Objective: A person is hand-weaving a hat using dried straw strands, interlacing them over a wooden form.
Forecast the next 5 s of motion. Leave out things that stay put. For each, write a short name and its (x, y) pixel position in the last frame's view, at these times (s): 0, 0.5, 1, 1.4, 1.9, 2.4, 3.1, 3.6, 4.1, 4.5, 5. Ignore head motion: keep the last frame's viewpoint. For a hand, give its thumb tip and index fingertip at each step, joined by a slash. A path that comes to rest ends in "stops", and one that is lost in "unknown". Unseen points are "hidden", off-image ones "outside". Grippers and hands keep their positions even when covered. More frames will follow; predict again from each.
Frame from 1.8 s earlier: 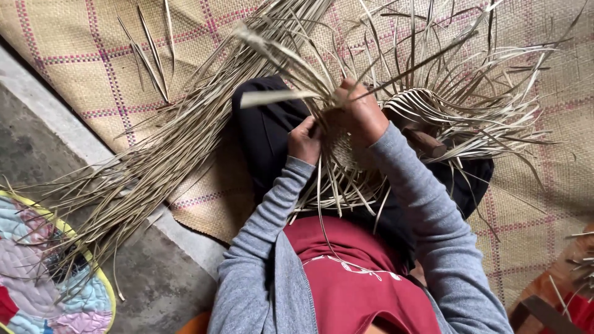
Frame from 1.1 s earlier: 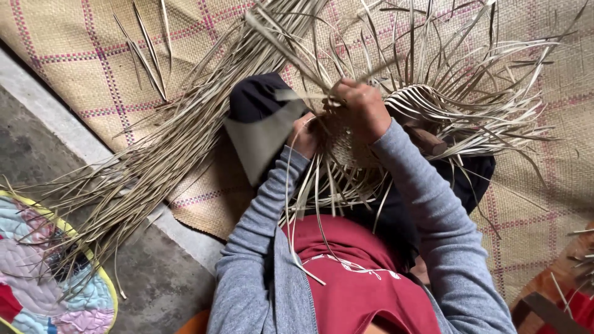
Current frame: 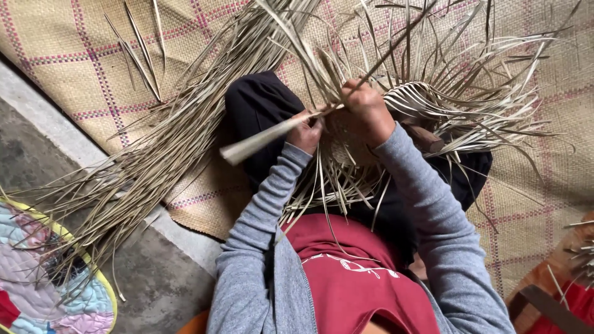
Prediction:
partly woven straw hat: (369, 133) (375, 132) (373, 133) (373, 131) (374, 132) (374, 131) (379, 132) (380, 130) stops
left hand: (325, 114)/(324, 117) (331, 115)/(323, 125) (340, 110)/(337, 109) (330, 116)/(330, 110) (347, 107)/(339, 106) (337, 110)/(338, 106) (344, 109)/(339, 111) (353, 103)/(346, 103) (350, 104)/(350, 102) (358, 102)/(351, 100) (357, 103)/(354, 101)
right hand: (337, 104)/(340, 101) (344, 106)/(343, 104) (343, 125)/(343, 124) (337, 89)/(343, 88) (350, 116)/(352, 120) (351, 87)/(357, 86) (356, 83)/(358, 83) (361, 109)/(361, 112) (367, 89)/(370, 83) (365, 114)/(368, 119) (374, 79)/(381, 79)

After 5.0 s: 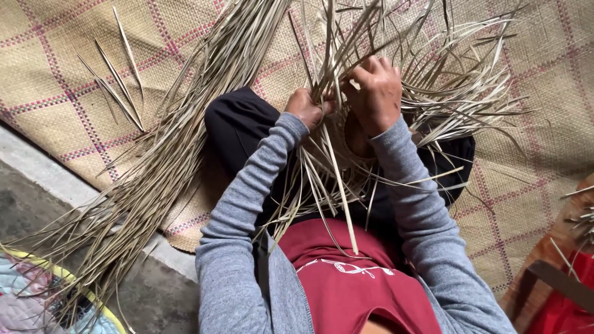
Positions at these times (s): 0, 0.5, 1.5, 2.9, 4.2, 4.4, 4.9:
left hand: (332, 107)/(329, 104) (337, 105)/(331, 108) (333, 107)/(331, 108) (338, 108)/(334, 106) (349, 103)/(340, 103) (330, 107)/(323, 105) (320, 96)/(322, 86)
right hand: (343, 81)/(349, 81) (348, 116)/(347, 120) (347, 119)/(348, 120) (366, 119)/(372, 116) outside (365, 110)/(376, 106) (319, 128)/(334, 129)

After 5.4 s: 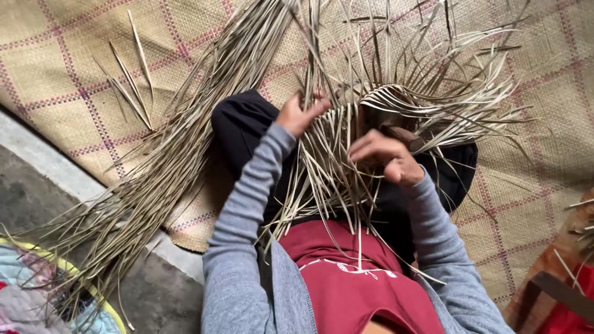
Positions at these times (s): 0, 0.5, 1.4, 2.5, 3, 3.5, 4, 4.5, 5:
partly woven straw hat: (360, 132) (357, 131) (372, 135) (365, 134) (364, 138) (371, 136) (366, 137) (363, 134) (361, 135)
wooden hat form with handle: (394, 130) (394, 130) (400, 145) (393, 139) (391, 148) (397, 150) (393, 150) (386, 143) (384, 142)
left hand: (330, 103)/(316, 103) (278, 94)/(309, 103) (335, 157)/(325, 166) (292, 133)/(296, 128) (315, 99)/(316, 103) (271, 76)/(272, 74) (240, 66)/(237, 66) (235, 63)/(237, 70) (231, 84)/(212, 72)
right hand: (390, 183)/(347, 158) (339, 186)/(337, 177) (400, 138)/(406, 132) (400, 130)/(406, 126) (399, 136)/(406, 131) (405, 139)/(413, 133) (410, 137)/(416, 133) (405, 134)/(411, 129) (401, 135)/(408, 131)

